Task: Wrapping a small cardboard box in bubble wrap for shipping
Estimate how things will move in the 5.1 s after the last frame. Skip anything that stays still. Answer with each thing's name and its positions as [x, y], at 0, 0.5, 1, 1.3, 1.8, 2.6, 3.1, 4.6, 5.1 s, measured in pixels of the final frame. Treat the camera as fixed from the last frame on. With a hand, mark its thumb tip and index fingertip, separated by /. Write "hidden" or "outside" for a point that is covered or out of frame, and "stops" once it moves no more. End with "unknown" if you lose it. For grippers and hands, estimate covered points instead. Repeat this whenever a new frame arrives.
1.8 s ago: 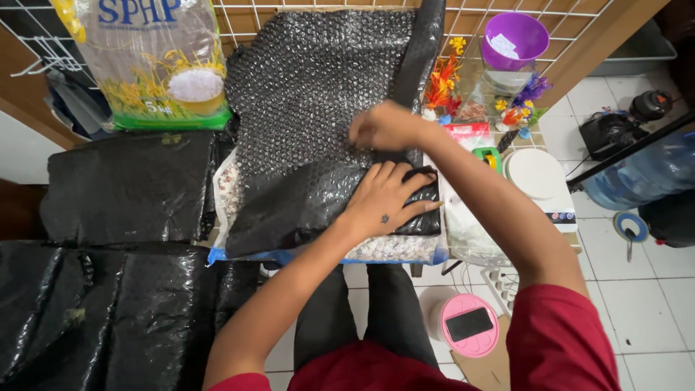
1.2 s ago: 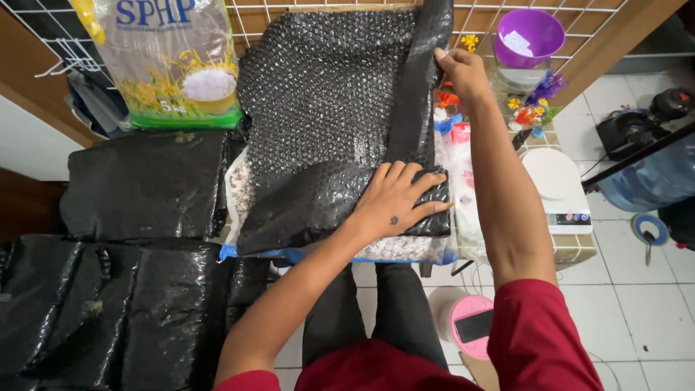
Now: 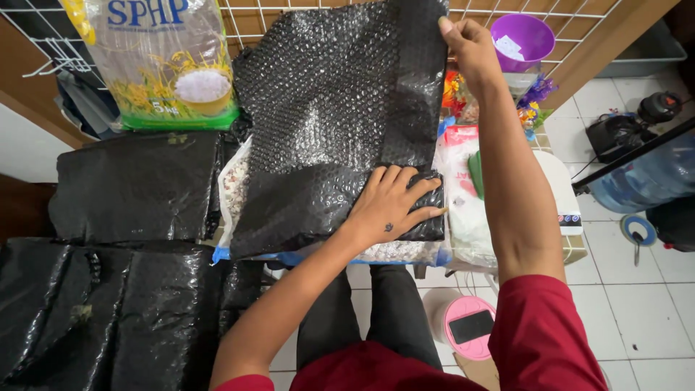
left hand: [438, 211]/[436, 182] [440, 212]/[437, 183] [440, 214]/[437, 184] [441, 214]/[437, 184] [441, 214]/[438, 185] [441, 220]/[437, 190] [443, 223]/[440, 190] stops
right hand: [443, 21]/[454, 39] [435, 24]/[455, 19] [435, 19]/[458, 15] [433, 14]/[430, 15] outside/[454, 24] [430, 41]/[449, 37] [409, 165]/[415, 126] [405, 162]/[407, 150] [397, 163]/[408, 146]

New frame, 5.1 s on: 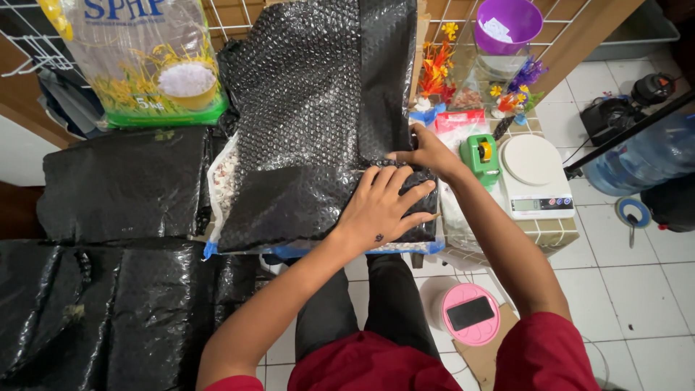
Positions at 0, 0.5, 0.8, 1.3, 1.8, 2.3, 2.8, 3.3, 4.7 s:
small cardboard box: hidden hidden hidden hidden hidden [352, 172] [352, 171] [349, 172] [363, 180]
left hand: [432, 217]/[429, 182] [431, 216]/[429, 182] [431, 215]/[428, 181] [431, 214]/[425, 182] [431, 214]/[424, 182] [432, 216]/[425, 181] [431, 216]/[425, 182] [433, 217]/[426, 183] [434, 234]/[435, 197]
right hand: [386, 154]/[397, 136] [395, 97]/[401, 94] [389, 97]/[401, 92] [405, 52]/[407, 69] [412, 25]/[417, 32] [405, 14]/[401, 19] [395, 17]/[417, 13] outside [400, 165]/[405, 143]

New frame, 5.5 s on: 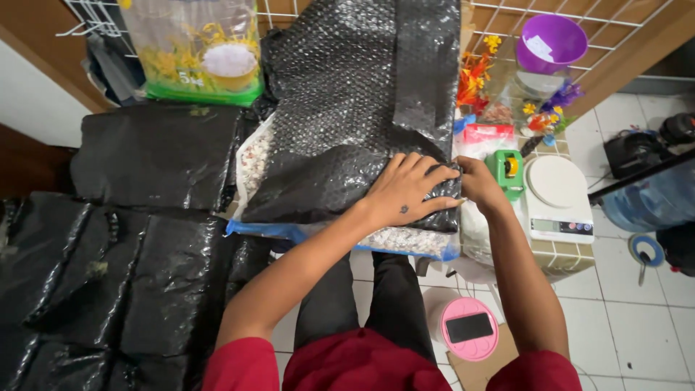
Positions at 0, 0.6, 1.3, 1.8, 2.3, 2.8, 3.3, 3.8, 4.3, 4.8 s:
black bubble wrap sheet: [361, 119] [359, 121] [375, 125] [373, 120] [377, 127] [377, 127] [367, 130] [367, 130] [373, 128] [376, 127]
left hand: [455, 203]/[454, 174] [460, 199]/[459, 170] [471, 208]/[474, 171] [469, 184]/[473, 169] [450, 180]/[466, 147] [438, 197]/[439, 172] [422, 194]/[423, 163] [321, 224]/[325, 232] [322, 211]/[315, 185] [333, 190]/[337, 169]
right hand: [447, 175]/[444, 171] [446, 115]/[444, 124] [463, 108]/[468, 115] [473, 118]/[475, 119] [465, 170]/[468, 157] [413, 135]/[419, 129] [345, 171]/[340, 166] [357, 161]/[351, 152] [367, 158]/[339, 133] [371, 171]/[351, 157]

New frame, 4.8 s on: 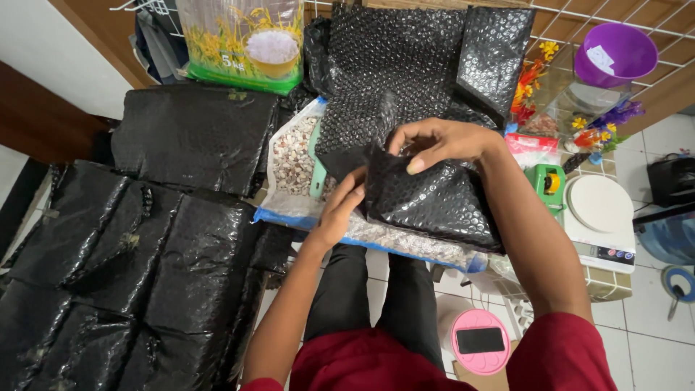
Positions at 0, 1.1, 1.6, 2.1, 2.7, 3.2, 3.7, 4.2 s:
left hand: [366, 185]/[372, 165] [387, 177]/[391, 146] [391, 176]/[398, 150] [391, 167]/[408, 157] [402, 168]/[409, 164] [398, 163]/[397, 134] [390, 165]/[376, 127] [376, 155]/[368, 124]
right hand: [409, 171]/[389, 154] [401, 168]/[399, 158] [395, 155]/[405, 147] [403, 156]/[405, 135] [409, 161]/[415, 152] [408, 155]/[413, 148] [390, 155]/[386, 137] [388, 154]/[384, 157]

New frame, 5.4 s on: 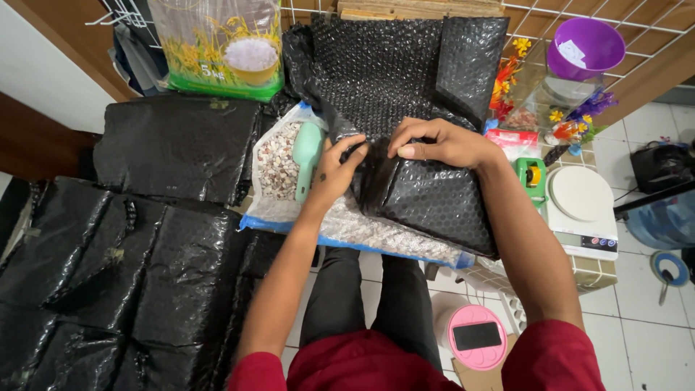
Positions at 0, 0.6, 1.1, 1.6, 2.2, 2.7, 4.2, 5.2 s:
black bubble wrap sheet: [410, 130] [416, 131] [415, 132] [415, 131] [401, 127] [412, 125] [428, 129] [424, 137]
left hand: [370, 149]/[366, 134] [384, 147]/[337, 109] [378, 152]/[372, 144] [360, 145]/[361, 111] [348, 85]/[324, 58] [353, 73]/[337, 15] [379, 160]/[390, 146] [386, 166]/[382, 149]
right hand: [400, 155]/[388, 155] [402, 155]/[391, 157] [398, 160]/[388, 158] [393, 165]/[382, 164] [369, 182]/[363, 184] [369, 181]/[360, 184] [386, 182]/[373, 178] [417, 193]/[402, 186]

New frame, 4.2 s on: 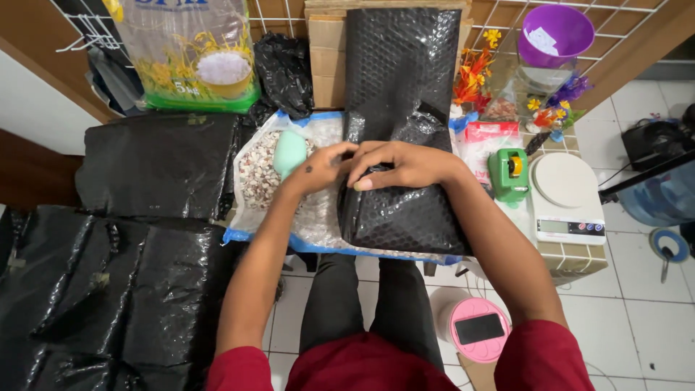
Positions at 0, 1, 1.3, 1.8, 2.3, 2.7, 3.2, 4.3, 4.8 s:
left hand: [358, 164]/[368, 149] [366, 169]/[361, 153] [361, 183]/[364, 150] [350, 149]/[344, 122] [355, 130]/[351, 114] [365, 131]/[360, 105] [358, 110]/[365, 89] [356, 92]/[361, 72] [385, 151]/[388, 138]
right hand: [359, 188]/[347, 184] [390, 197]/[374, 191] [383, 199]/[367, 194] [356, 201]/[345, 197] [353, 203]/[342, 198] [351, 204]/[340, 199] [344, 197]/[334, 193] [339, 182]/[341, 182] [346, 174]/[340, 163]

